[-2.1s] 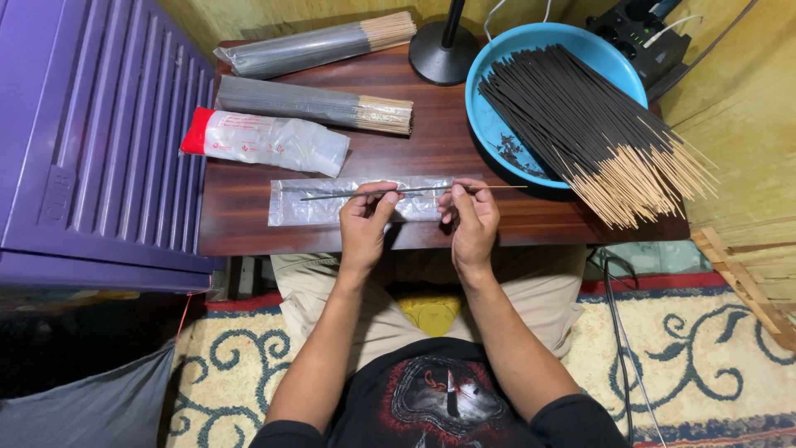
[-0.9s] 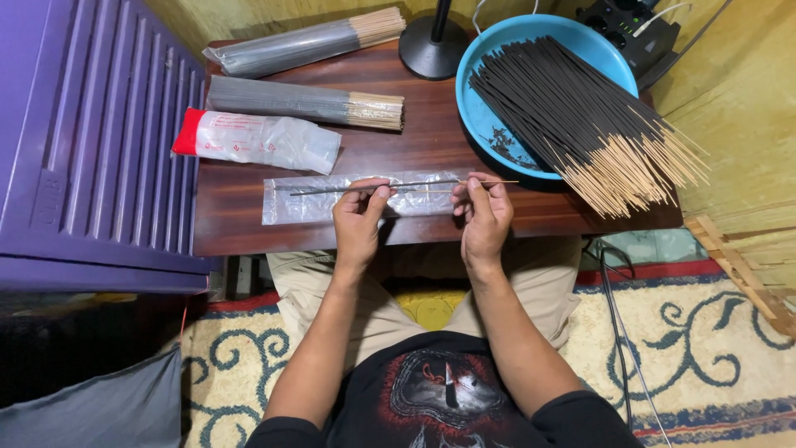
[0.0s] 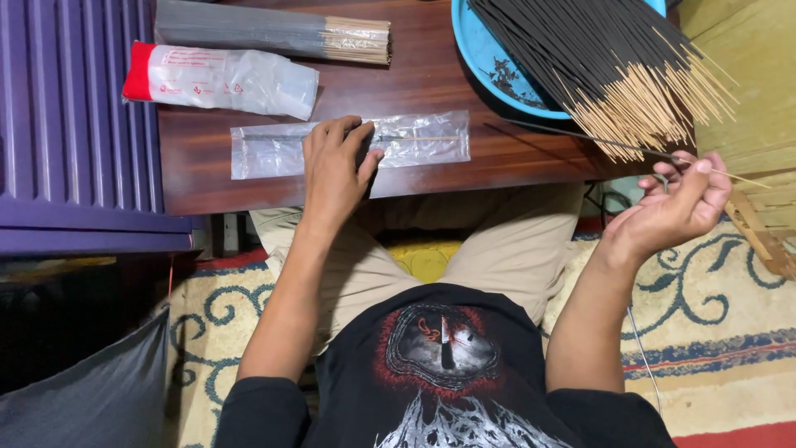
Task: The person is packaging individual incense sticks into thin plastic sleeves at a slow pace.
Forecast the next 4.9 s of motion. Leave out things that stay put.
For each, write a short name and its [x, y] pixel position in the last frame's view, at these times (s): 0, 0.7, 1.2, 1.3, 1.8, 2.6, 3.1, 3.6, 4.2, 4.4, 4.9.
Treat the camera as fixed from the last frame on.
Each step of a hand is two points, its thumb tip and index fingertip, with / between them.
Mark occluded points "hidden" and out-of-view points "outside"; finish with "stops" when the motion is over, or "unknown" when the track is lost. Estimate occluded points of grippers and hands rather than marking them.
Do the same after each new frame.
clear plastic sleeve: [351, 144] [350, 146] [350, 148] [349, 149] [344, 150] [317, 144] [314, 142] [315, 148] [315, 147] [322, 147] [322, 144]
black incense stick: [628, 148] [586, 147] [496, 147] [489, 143] [452, 130] [361, 124] [337, 125] [335, 130] [320, 131] hidden hidden
left hand: [380, 152]/[369, 126] [379, 154]/[370, 128] [381, 156]/[372, 131] [380, 157]/[371, 132] [376, 157]/[367, 130] [350, 153]/[338, 123] [347, 152]/[336, 124] [349, 155]/[339, 129] [353, 154]/[344, 130] [340, 153]/[335, 130] [339, 148]/[321, 153]
right hand: [707, 166]/[712, 155] [662, 161]/[662, 152] [576, 153]/[593, 147] [560, 146]/[580, 141] [519, 129]/[586, 117] [474, 115]/[485, 102] [446, 124]/[443, 112] [449, 128]/[446, 123] [435, 119]/[428, 110] [443, 119]/[442, 107] [432, 140]/[431, 109]

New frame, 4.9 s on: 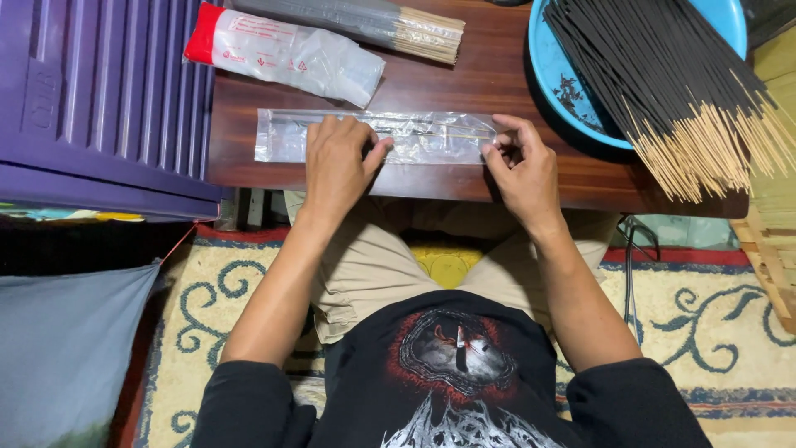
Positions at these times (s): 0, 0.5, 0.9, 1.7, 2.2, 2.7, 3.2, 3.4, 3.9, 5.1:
black incense stick: hidden hidden hidden hidden hidden hidden [639, 100] [595, 132] [561, 146] [588, 161]
left hand: [392, 144]/[372, 146] [397, 157]/[393, 133] [395, 157]/[392, 137] [393, 156]/[390, 135] [392, 156]/[389, 134] [392, 158]/[387, 136] [386, 150]/[386, 127] [382, 150]/[381, 132] [391, 147]/[392, 138] [385, 137]/[385, 134]
right hand: [487, 152]/[493, 121] [501, 141]/[506, 117] [544, 134]/[548, 124] [648, 106]/[654, 106] [644, 103]/[655, 92] [654, 101]/[656, 90] [645, 115]/[646, 108] [599, 145]/[596, 139] [574, 163]/[573, 155] [610, 171]/[606, 166]

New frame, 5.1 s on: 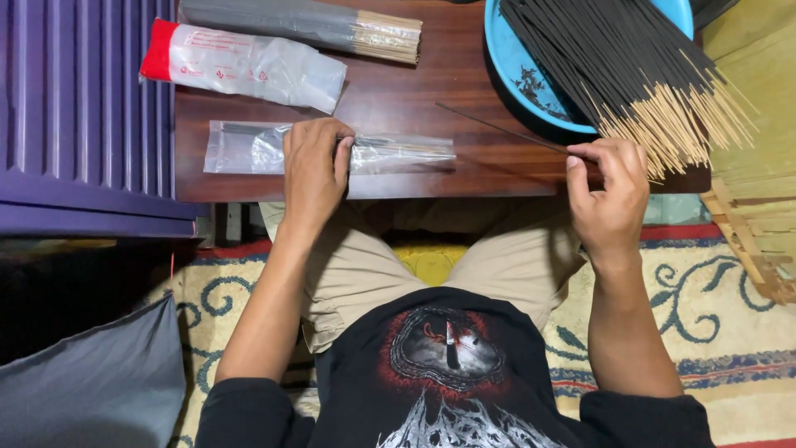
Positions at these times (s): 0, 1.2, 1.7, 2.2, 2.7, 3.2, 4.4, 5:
black incense stick: [551, 146] [492, 129] [492, 132] [482, 127] [467, 128] [454, 133] [429, 129] [428, 130]
left hand: [351, 139]/[351, 136] [391, 129]/[395, 115] [418, 140]/[410, 111] [403, 133]/[402, 120] [407, 134]/[407, 118] [412, 136]/[412, 119] [414, 137]/[411, 119] [415, 136]/[416, 123]
right hand: [573, 154]/[568, 150] [462, 146]/[464, 121] [451, 135]/[451, 123] [456, 134]/[456, 116] [454, 134]/[454, 117] [448, 133]/[446, 124] [454, 131]/[452, 123] [460, 130]/[457, 125]

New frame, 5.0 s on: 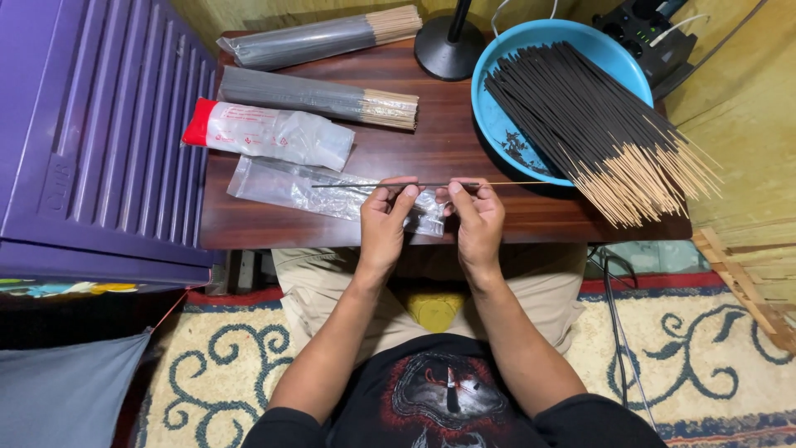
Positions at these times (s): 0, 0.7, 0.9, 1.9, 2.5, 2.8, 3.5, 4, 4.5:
clear plastic sleeve: [337, 197] [337, 197] [337, 197] [337, 197] [342, 199] [325, 196] [317, 196] stops
black incense stick: [427, 184] [424, 184] [423, 184] [423, 185] [471, 180] [479, 180] [536, 195] [532, 195] [452, 183]
left hand: [415, 189]/[416, 178] [414, 189]/[413, 177] [414, 189]/[414, 178] [420, 191]/[415, 176] [378, 213]/[381, 203] [363, 203]/[365, 193] [353, 193]/[352, 190] stops
right hand: [454, 184]/[453, 179] [456, 185]/[457, 181] [458, 184]/[461, 176] [466, 190]/[465, 184] [518, 188]/[515, 190] [522, 187]/[520, 189] [582, 198]/[582, 203] [585, 196]/[587, 205] [526, 178]/[529, 185]

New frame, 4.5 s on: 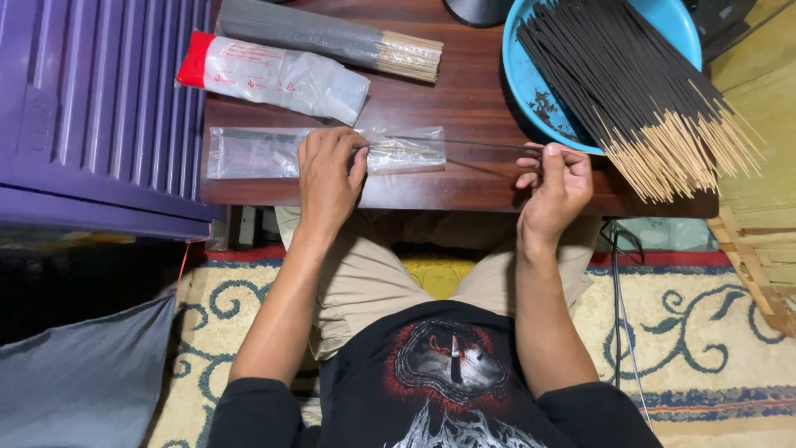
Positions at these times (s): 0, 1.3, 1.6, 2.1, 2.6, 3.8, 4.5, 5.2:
black incense stick: [473, 143] [410, 143] [391, 143] [351, 145] [336, 145] hidden hidden hidden
left hand: [367, 151]/[367, 146] [366, 150]/[368, 144] [365, 151]/[367, 144] [365, 152]/[367, 145] [365, 153]/[367, 146] [381, 161]/[372, 151] stops
right hand: [557, 143]/[559, 151] [508, 139]/[527, 123] [491, 139]/[512, 120] [461, 144]/[460, 125] [447, 145]/[445, 126] [433, 151]/[440, 149] [435, 151]/[437, 149] [431, 152]/[434, 146]

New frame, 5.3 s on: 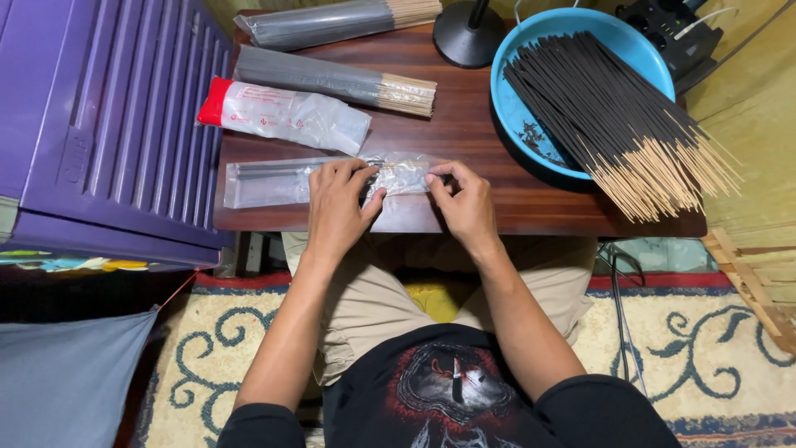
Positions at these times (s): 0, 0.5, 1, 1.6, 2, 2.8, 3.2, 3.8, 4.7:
clear plastic sleeve: [332, 180] [333, 180] [333, 180] [337, 181] [348, 179] [350, 180] [351, 180] [360, 177] [363, 177]
left hand: [383, 191]/[375, 173] [383, 191]/[374, 170] [373, 183]/[369, 169] [377, 188]/[368, 175] [369, 182]/[363, 169] [373, 183]/[365, 173] [373, 182]/[366, 180] [375, 185]/[365, 180] [378, 188]/[370, 180]
right hand: [429, 180]/[431, 174] [433, 180]/[429, 171] [437, 179]/[435, 170] [440, 176]/[439, 169] [453, 171]/[450, 165] [455, 170]/[453, 163] [455, 168]/[453, 163] [463, 167]/[460, 164] [466, 169]/[468, 166]

